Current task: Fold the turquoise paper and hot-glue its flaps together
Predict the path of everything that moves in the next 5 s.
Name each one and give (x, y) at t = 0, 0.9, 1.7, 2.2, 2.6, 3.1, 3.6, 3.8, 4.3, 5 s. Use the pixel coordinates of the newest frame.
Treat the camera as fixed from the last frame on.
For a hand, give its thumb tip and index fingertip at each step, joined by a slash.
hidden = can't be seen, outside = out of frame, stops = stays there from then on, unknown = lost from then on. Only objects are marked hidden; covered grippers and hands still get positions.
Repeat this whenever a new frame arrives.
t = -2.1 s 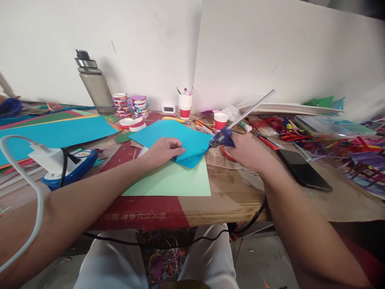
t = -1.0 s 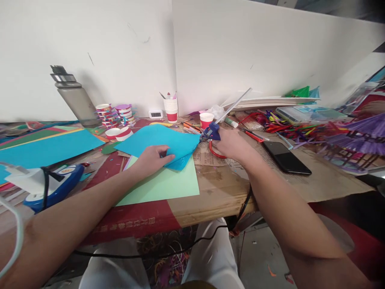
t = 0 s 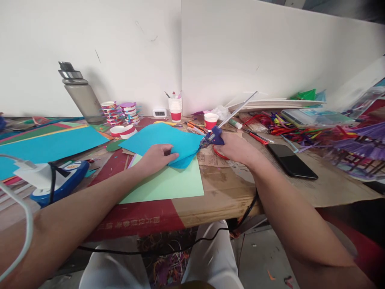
blue hot glue gun: (214, 137) (215, 138) (250, 124) (244, 131) (239, 137) stops
left hand: (179, 154)/(165, 158) (179, 155)/(165, 158) (186, 167)/(193, 156) (183, 167)/(190, 155) (184, 195)/(194, 169) (176, 158)/(179, 150) (161, 176)/(168, 152) (156, 152)/(161, 152) (192, 176)/(178, 148) (188, 183)/(182, 152)
right hand: (216, 145)/(217, 144) (219, 147)/(218, 144) (244, 132)/(246, 135) unknown

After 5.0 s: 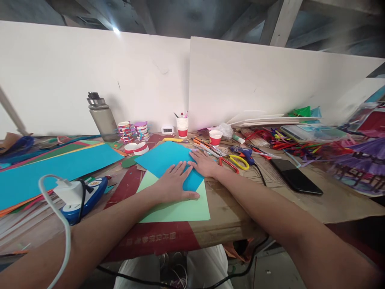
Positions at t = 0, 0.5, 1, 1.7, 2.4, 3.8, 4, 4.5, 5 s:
turquoise paper: (173, 159) (172, 160) (175, 160) (175, 161) (176, 159) (187, 135) (182, 130) (180, 135) (181, 168)
left hand: (200, 197)/(191, 167) (201, 196)/(193, 168) (197, 188)/(196, 169) (187, 203)/(197, 173) (189, 188)/(190, 182) (167, 146)/(166, 149) (160, 140)/(161, 138) (159, 138)/(161, 132) (170, 160)/(168, 158)
right hand: (188, 162)/(189, 153) (187, 162)/(187, 154) (211, 177)/(199, 158) (208, 165)/(203, 164) (208, 171)/(201, 161) (217, 127)/(219, 118) (211, 133)/(212, 116) (205, 136)/(202, 130) (188, 177)/(182, 155)

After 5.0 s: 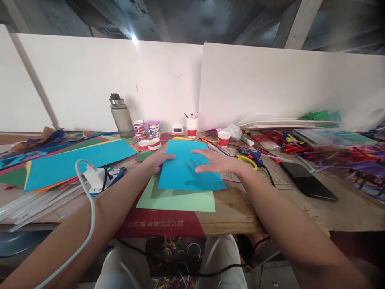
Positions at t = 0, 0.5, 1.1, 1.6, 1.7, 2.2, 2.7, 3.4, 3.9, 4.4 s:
left hand: (180, 156)/(178, 155) (178, 156)/(176, 155) (182, 157)/(182, 156) (185, 162)/(186, 163) (184, 162)/(186, 162) (184, 160)/(185, 164) (185, 163)/(185, 165) (183, 165)/(185, 160) (182, 152)/(182, 148) (181, 164)/(185, 152)
right hand: (196, 172)/(191, 152) (196, 186)/(188, 169) (193, 186)/(191, 178) (195, 181)/(194, 182) (196, 176)/(201, 182) (193, 177)/(208, 173) (193, 176)/(210, 170) (202, 150)/(199, 151) (185, 178)/(182, 172) (183, 181)/(180, 169)

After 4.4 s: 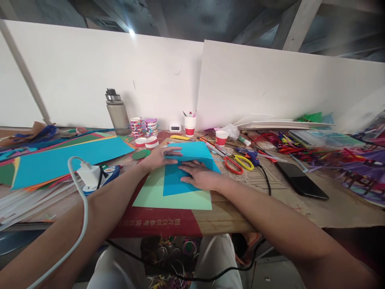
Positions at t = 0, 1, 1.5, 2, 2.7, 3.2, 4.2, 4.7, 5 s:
blue hot glue gun: (251, 155) (234, 132) (226, 121) (203, 144) (203, 147) (199, 152) (200, 156) (201, 156) (204, 155)
left hand: (179, 162)/(182, 150) (176, 151)/(177, 145) (174, 150)/(173, 143) (179, 151)/(177, 152) (179, 150)/(178, 147) (178, 150)/(177, 145) (178, 151)/(177, 150) (179, 151)/(177, 151) (180, 158)/(175, 150)

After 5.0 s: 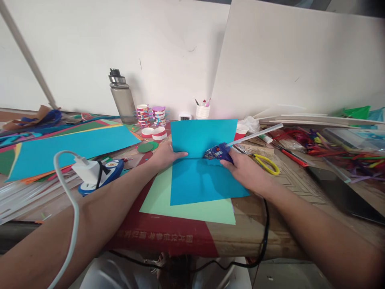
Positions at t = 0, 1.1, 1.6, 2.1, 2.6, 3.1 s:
blue hot glue gun: (220, 153) (201, 152) (199, 152) (197, 154) (231, 150) (240, 150)
right hand: (222, 160)/(223, 155) (203, 160)/(204, 152) (202, 160)/(203, 154) (201, 162)/(201, 155) (232, 158)/(232, 153) (242, 158)/(244, 155)

